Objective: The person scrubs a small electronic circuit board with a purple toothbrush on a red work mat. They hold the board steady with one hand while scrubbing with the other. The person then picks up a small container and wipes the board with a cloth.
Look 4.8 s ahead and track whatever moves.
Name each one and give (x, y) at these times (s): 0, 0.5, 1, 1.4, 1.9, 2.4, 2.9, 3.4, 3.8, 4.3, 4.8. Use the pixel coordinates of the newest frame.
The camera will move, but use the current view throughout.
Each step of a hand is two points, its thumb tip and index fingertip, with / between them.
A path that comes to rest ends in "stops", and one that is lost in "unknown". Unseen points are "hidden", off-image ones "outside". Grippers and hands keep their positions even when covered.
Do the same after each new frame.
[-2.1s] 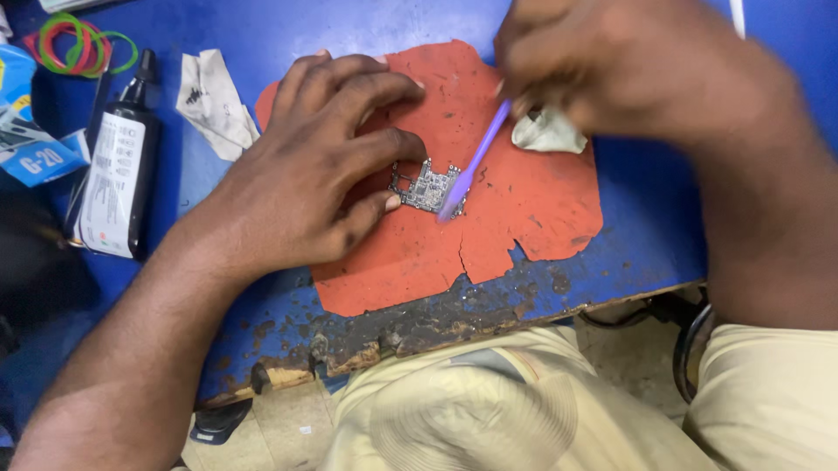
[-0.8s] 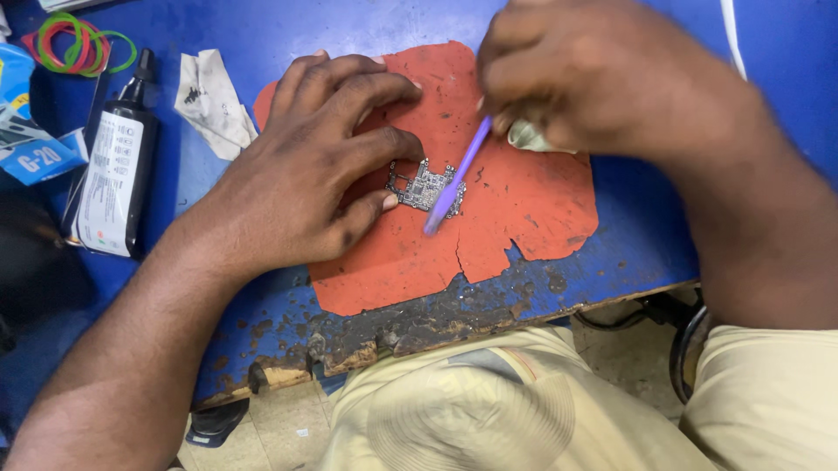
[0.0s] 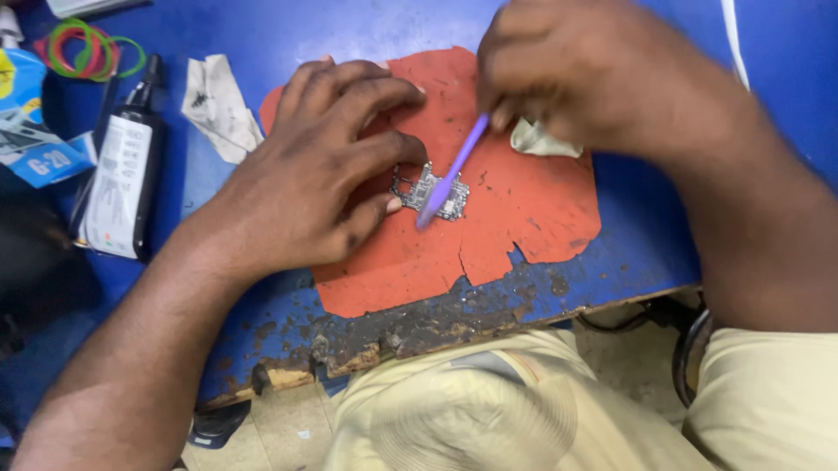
purple toothbrush: (458, 164) (459, 140) (442, 165) (458, 127) (438, 154) (440, 151) (438, 151) (456, 164) (477, 144) (472, 152) (473, 170)
right hand: (514, 119)/(501, 107) (509, 110)/(514, 84) (510, 121)/(499, 111) (518, 72)/(500, 73) (510, 113)/(497, 104) (498, 111)/(498, 100) (497, 109)/(492, 96) (526, 115)/(515, 110) (526, 87)/(514, 86) (554, 106)/(523, 91) (562, 124)/(524, 122)

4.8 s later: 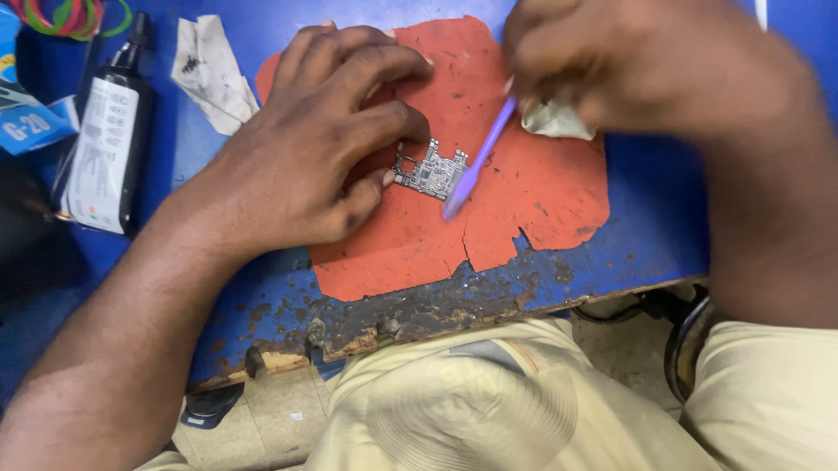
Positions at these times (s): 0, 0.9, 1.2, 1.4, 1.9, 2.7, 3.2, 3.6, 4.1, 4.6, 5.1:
purple toothbrush: (483, 152) (468, 147) (474, 130) (465, 145) (460, 128) (438, 153) (467, 120) (471, 106) (444, 146) (480, 117) (462, 152)
right hand: (580, 106)/(541, 102) (545, 97)/(528, 86) (537, 86)/(532, 73) (547, 94)/(525, 90) (533, 85)/(521, 74) (503, 104)/(498, 102) (522, 79)/(518, 61) (549, 51)/(520, 48) (507, 111)/(505, 94) (550, 70)/(534, 60) (531, 105)/(524, 94)

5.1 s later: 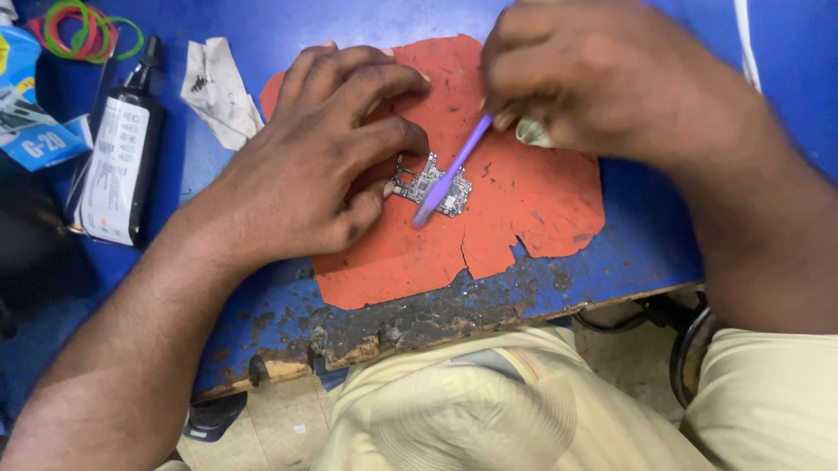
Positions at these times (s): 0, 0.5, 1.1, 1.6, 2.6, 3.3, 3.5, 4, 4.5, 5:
purple toothbrush: (457, 164) (479, 149) (460, 184) (492, 141) (456, 159) (460, 150) (441, 158) (459, 127) (440, 151) (449, 138)
right hand: (522, 117)/(514, 107) (547, 103)/(528, 92) (526, 147)/(518, 130) (543, 88)/(529, 82) (513, 112)/(510, 99) (525, 105)/(515, 95) (509, 114)/(507, 105) (517, 77)/(504, 69) (508, 113)/(504, 100) (506, 101)/(504, 83)

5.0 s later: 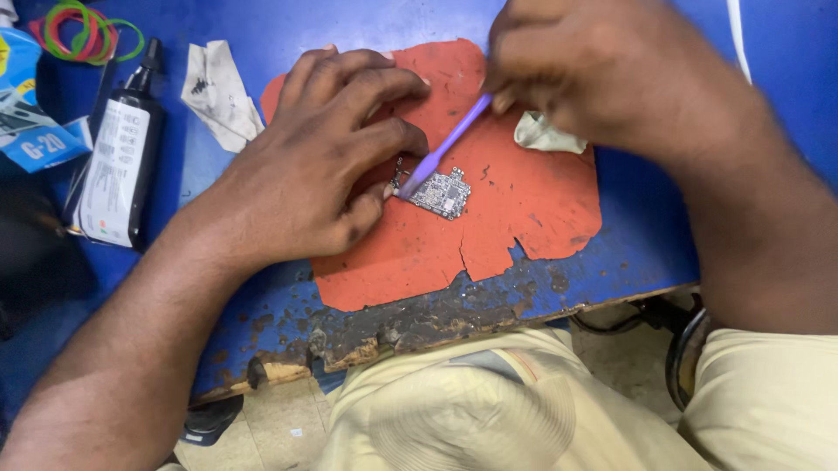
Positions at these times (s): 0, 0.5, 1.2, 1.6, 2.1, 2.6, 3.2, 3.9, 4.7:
purple toothbrush: (450, 140) (461, 129) (468, 121) (459, 132) (447, 154) (466, 124) (455, 142) (454, 145) (466, 125)
right hand: (507, 105)/(505, 87) (521, 102)/(516, 80) (527, 72)/(519, 66) (520, 99)/(520, 78) (517, 113)/(503, 100) (530, 79)/(515, 73) (527, 105)/(520, 86) (524, 106)/(516, 94) (529, 90)/(520, 75)

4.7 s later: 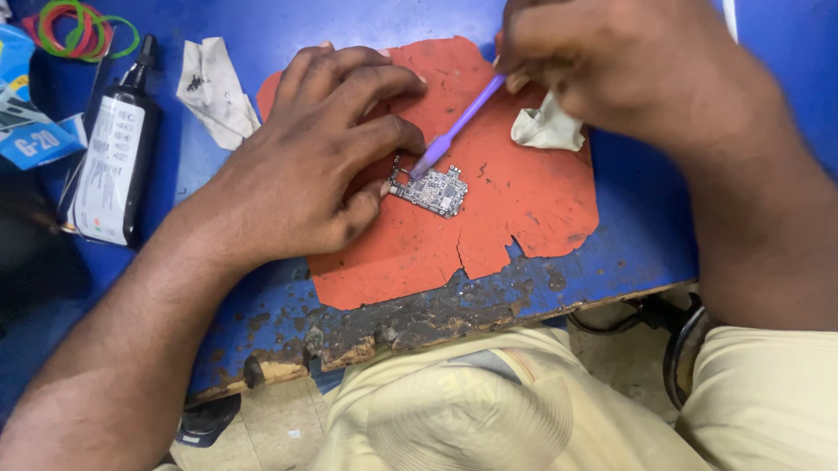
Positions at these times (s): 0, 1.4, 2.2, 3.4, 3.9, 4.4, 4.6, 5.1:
purple toothbrush: (462, 122) (484, 139) (472, 160) (458, 167) (463, 131) (433, 160) (457, 124) (435, 152)
right hand: (525, 86)/(516, 70) (546, 86)/(529, 77) (548, 102)/(526, 96) (528, 129)/(521, 113) (533, 95)/(506, 83) (502, 113)/(490, 106) (521, 74)/(509, 66) (515, 118)/(494, 102)

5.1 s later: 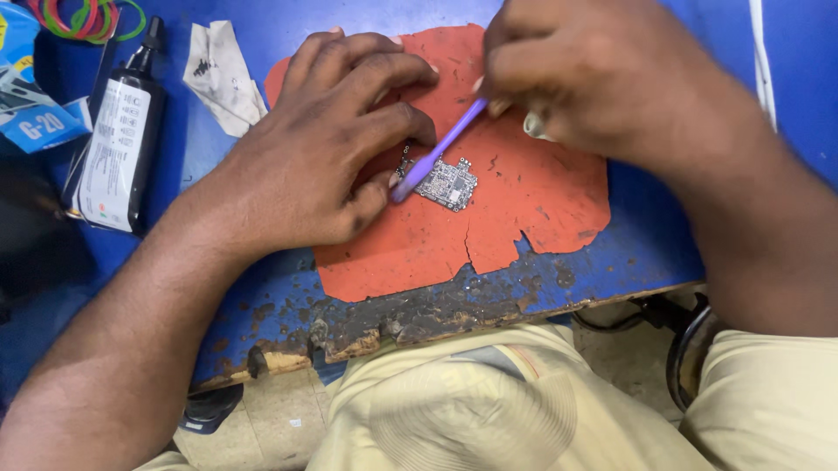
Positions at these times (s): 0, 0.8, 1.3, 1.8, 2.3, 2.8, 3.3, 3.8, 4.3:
purple toothbrush: (445, 144) (445, 145) (467, 117) (444, 152) (481, 114) (461, 146) (485, 137) (472, 157) (489, 143)
right hand: (527, 111)/(508, 94) (532, 114)/(511, 98) (536, 79)/(522, 66) (517, 115)/(504, 100) (549, 56)/(511, 54) (558, 105)/(531, 98) (549, 104)/(526, 89) (542, 119)/(533, 100) (576, 101)/(539, 97)

